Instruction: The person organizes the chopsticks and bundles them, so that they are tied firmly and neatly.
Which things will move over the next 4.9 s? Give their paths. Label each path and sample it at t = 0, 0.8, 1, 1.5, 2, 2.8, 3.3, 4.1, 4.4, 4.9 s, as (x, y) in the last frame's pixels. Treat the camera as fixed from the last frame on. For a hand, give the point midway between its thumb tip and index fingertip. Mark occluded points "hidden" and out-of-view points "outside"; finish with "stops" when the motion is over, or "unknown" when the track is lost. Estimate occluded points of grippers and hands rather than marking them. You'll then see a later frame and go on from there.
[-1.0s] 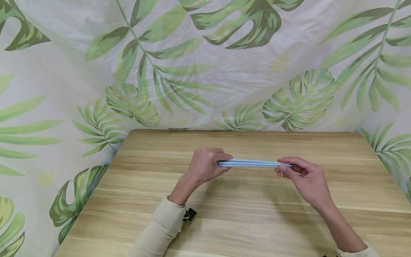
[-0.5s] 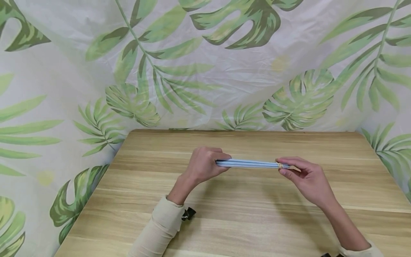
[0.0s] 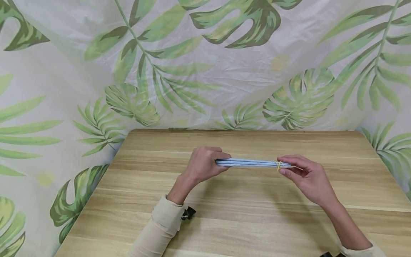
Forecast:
yellow rubber band: (278, 166) (273, 168) (274, 166) (270, 164) (265, 165) (262, 166) (259, 166) (256, 169) (255, 166) (253, 170)
right hand: (271, 165) (261, 168) (262, 164) (267, 164) (262, 165) (257, 167) (251, 166) (246, 170) (247, 169) (244, 170)

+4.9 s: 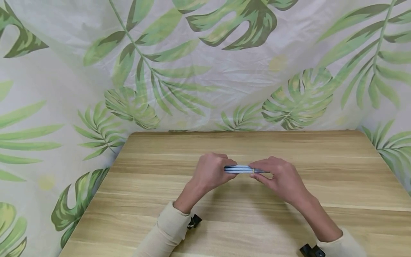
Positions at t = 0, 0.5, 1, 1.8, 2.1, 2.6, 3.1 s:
yellow rubber band: (253, 171) (253, 169) (251, 172) (250, 171) (245, 168) (245, 173) (244, 174)
left hand: (228, 168) (227, 167) (228, 169) (229, 170) (226, 171) (218, 174) (217, 174)
right hand: (243, 171) (245, 171) (240, 172) (242, 173) (257, 172) (266, 176) (262, 177)

